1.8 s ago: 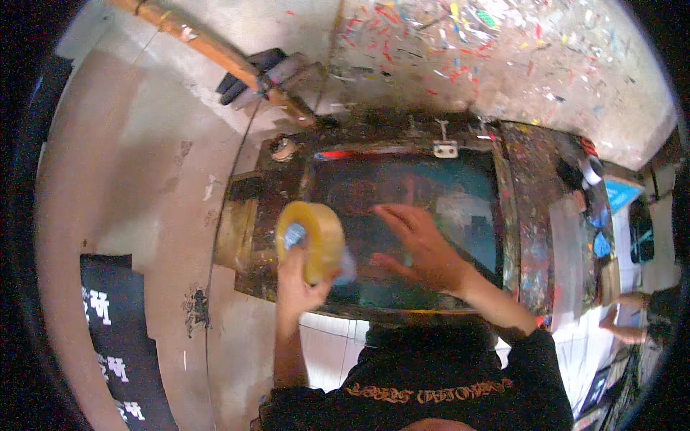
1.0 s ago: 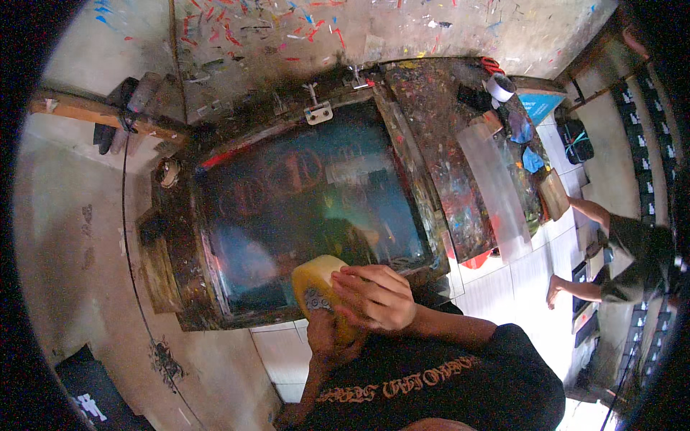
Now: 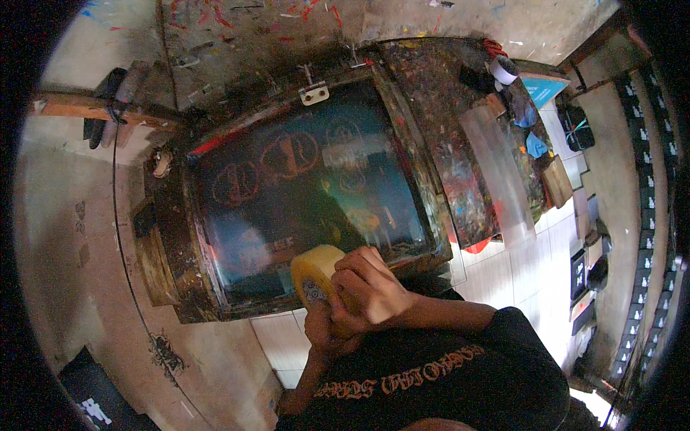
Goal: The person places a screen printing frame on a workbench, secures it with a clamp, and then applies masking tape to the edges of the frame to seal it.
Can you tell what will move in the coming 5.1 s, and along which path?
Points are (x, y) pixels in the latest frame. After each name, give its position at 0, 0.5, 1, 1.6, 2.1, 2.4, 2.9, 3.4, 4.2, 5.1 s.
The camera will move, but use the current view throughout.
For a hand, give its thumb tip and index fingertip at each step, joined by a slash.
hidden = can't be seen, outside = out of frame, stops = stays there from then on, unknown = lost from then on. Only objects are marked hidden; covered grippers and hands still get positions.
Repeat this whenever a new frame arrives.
roll of yellowish clear tape: (321, 281) (325, 282) (325, 288) (329, 287) (326, 294) (328, 292) (342, 297) stops
left hand: (364, 321)/(337, 302) (365, 321)/(342, 303) (363, 323)/(344, 306) (365, 324)/(345, 307) (368, 324)/(346, 304) (368, 330)/(346, 311) (365, 336)/(350, 317) (359, 328)/(346, 311) (359, 329)/(345, 317) (359, 330)/(348, 316)
right hand: (339, 293)/(337, 279) (345, 301)/(347, 283) (340, 307)/(328, 279) (344, 303)/(346, 286) (331, 295)/(314, 259) (335, 288)/(325, 268) (357, 279)/(355, 271) (366, 288)/(349, 259) (354, 279)/(355, 267) (367, 285)/(361, 271)

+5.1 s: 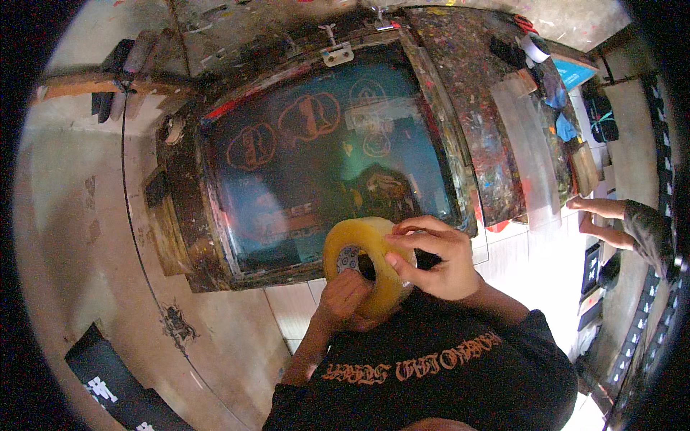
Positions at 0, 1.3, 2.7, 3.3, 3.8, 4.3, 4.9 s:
roll of yellowish clear tape: (368, 264) (383, 264) (398, 260) (373, 260) (371, 265) (374, 269) (364, 277)
left hand: (382, 303)/(371, 288) (391, 310)/(381, 288) (401, 311)/(392, 285) (372, 314)/(365, 282) (373, 318)/(366, 284) (377, 323)/(372, 291) (348, 327)/(350, 290)
right hand: (397, 255)/(391, 239) (426, 267)/(421, 242) (459, 267)/(450, 255) (452, 270)/(447, 263) (435, 269)/(426, 256) (430, 268)/(429, 258) (421, 283)/(426, 255)

